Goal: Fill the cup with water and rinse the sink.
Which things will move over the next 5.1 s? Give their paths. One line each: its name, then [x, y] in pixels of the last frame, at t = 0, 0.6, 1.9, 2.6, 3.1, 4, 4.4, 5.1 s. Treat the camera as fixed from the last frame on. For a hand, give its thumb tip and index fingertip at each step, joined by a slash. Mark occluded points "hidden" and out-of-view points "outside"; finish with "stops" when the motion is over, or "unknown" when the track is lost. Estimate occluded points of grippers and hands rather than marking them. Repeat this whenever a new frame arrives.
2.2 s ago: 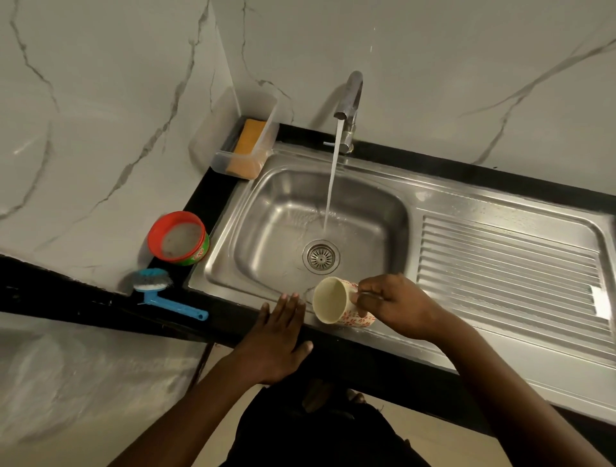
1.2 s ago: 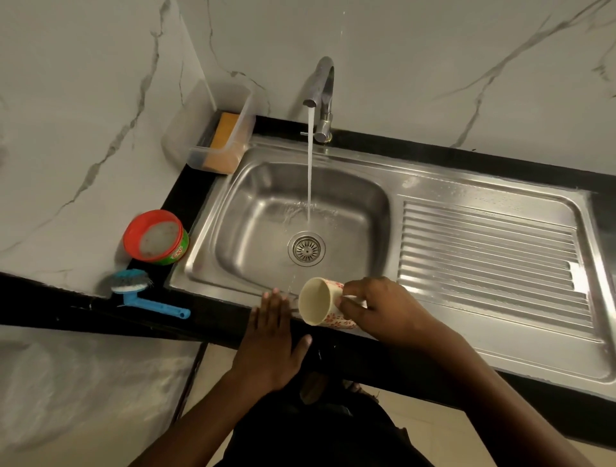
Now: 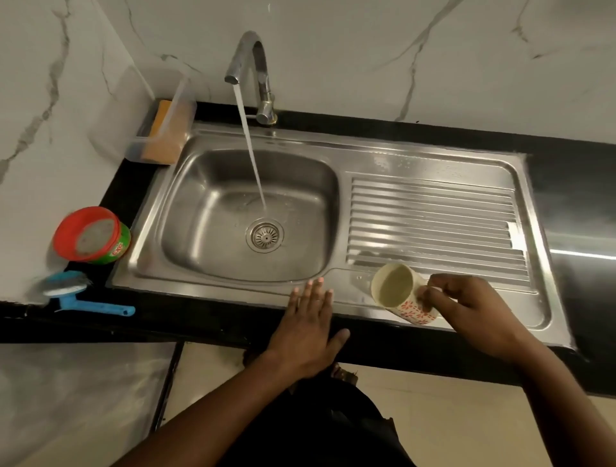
cream mug with red flowers: [404, 294] [444, 305] [514, 307] [597, 327] [610, 334] outside [551, 319] [586, 286]
left hand: [347, 328]/[328, 286] [357, 316]/[338, 278] [454, 313]/[427, 273] [532, 325]/[517, 286] [546, 348]/[536, 309] [486, 333]/[470, 291] [502, 346]/[492, 308] [527, 301]/[520, 271]
right hand: [422, 287]/[425, 310] [464, 300]/[466, 322] [525, 304]/[522, 319] [608, 309]/[598, 320] outside outside [559, 314]/[572, 334] [593, 266]/[599, 283]

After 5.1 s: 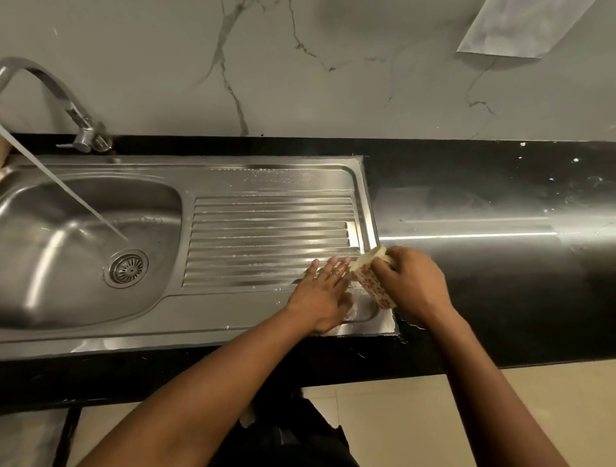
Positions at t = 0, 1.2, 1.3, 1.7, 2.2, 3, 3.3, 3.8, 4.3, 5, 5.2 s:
cream mug with red flowers: [373, 277] [375, 269] [376, 267] [354, 265] [363, 277] [340, 271] [283, 263] [104, 243] [5, 173] outside outside
left hand: [353, 296]/[352, 268] [265, 272]/[246, 248] [276, 270]/[255, 245] [329, 283]/[320, 254] [277, 273]/[257, 247] [224, 272]/[208, 247] [190, 287]/[176, 264] [56, 248]/[84, 246] outside outside outside
right hand: [376, 257]/[383, 273] [376, 250]/[381, 266] [378, 249]/[380, 264] [360, 251]/[359, 266] [369, 263]/[366, 270] [346, 256]/[343, 265] [294, 256]/[292, 271] [125, 241]/[121, 262] [23, 177]/[13, 185] [4, 161]/outside [0, 164]/outside

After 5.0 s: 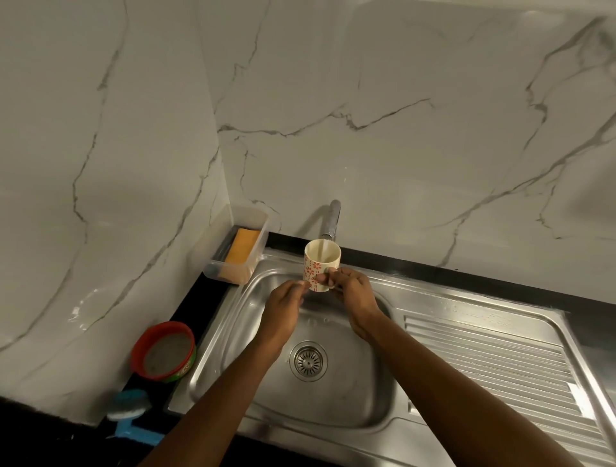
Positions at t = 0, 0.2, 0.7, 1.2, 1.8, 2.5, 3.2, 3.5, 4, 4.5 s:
cream mug with red flowers: [321, 265] [321, 267] [325, 269] [327, 270] [322, 272] [325, 270] [375, 303] [482, 358] outside outside
left hand: [300, 281]/[312, 284] [303, 281]/[313, 285] [308, 283]/[320, 287] [306, 283]/[318, 284] [301, 284]/[313, 286] [301, 285]/[312, 287] [329, 311]/[339, 314] [415, 347]/[419, 347] [580, 441]/[586, 405] [583, 434]/[569, 405]
right hand: [331, 272]/[322, 275] [330, 275]/[321, 278] [334, 276]/[326, 281] [337, 277]/[328, 281] [333, 278]/[323, 284] [335, 277]/[325, 282] [395, 313]/[380, 321] [513, 379]/[494, 387] outside outside

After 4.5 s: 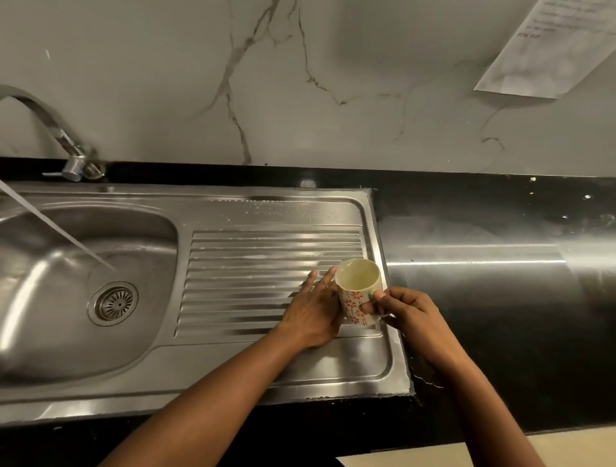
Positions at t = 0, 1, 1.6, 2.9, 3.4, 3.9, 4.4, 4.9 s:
cream mug with red flowers: [359, 292] [363, 287] [333, 271] [371, 225] [377, 220] [368, 210] [341, 210] [346, 223]
left hand: [348, 307]/[348, 282] [323, 284]/[307, 254] [294, 278]/[275, 251] [368, 248]/[363, 215] [370, 237]/[367, 201] [351, 220]/[335, 194] [334, 227]/[331, 201] [329, 236]/[317, 209]
right hand: [378, 291]/[367, 308] [384, 279]/[375, 295] [350, 260]/[344, 278] [386, 208]/[379, 223] [394, 203]/[390, 219] [383, 193]/[378, 206] [345, 195]/[345, 209] [366, 209]/[358, 224]

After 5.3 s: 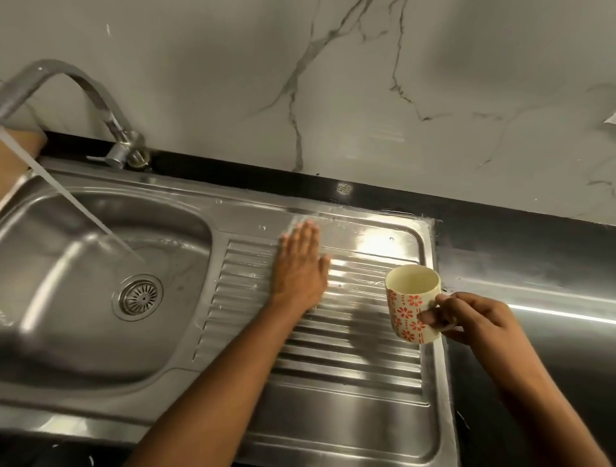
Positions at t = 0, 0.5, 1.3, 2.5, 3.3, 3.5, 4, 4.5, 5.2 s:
cream mug with red flowers: [414, 303] [392, 302] [416, 325] [350, 312] [429, 288] [394, 264] [390, 240] [305, 209] [414, 313]
left hand: [327, 252]/[312, 225] [362, 261]/[355, 231] [364, 298]/[349, 262] [295, 301]/[268, 266] [396, 298]/[389, 261] [381, 283]/[372, 247] [307, 251]/[289, 218] [284, 223]/[268, 195] [294, 306]/[283, 267]
right hand: [443, 297]/[426, 316] [420, 297]/[402, 316] [430, 310]/[422, 331] [355, 309]/[367, 325] [436, 271]/[441, 289] [397, 248]/[408, 263] [399, 223]/[401, 237] [297, 194]/[312, 196] [417, 293]/[426, 315]

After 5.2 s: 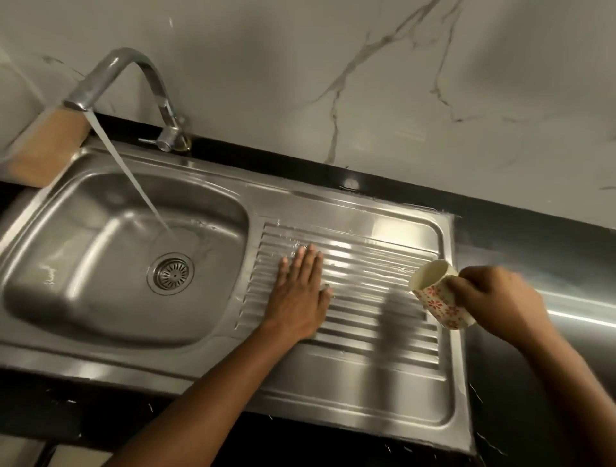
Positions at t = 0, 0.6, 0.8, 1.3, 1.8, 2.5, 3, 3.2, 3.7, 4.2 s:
cream mug with red flowers: [442, 294] [416, 378] [456, 399] [467, 384] [449, 329] [462, 349] [386, 359] [400, 370] [279, 329] [97, 223]
left hand: [328, 285]/[318, 250] [320, 334]/[304, 295] [326, 338]/[308, 297] [423, 355]/[432, 315] [432, 341]/[437, 304] [343, 321]/[326, 284] [269, 339]/[246, 304] [235, 344]/[216, 313] [176, 316]/[178, 319] [57, 246]/[79, 253]
right hand: [446, 276]/[453, 296] [428, 359]/[437, 388] [467, 373]/[466, 398] [479, 354]/[479, 381] [453, 315]/[469, 335] [468, 334]/[480, 359] [391, 356]/[414, 375] [408, 351]/[406, 371] [297, 323]/[285, 355] [121, 225]/[113, 247]

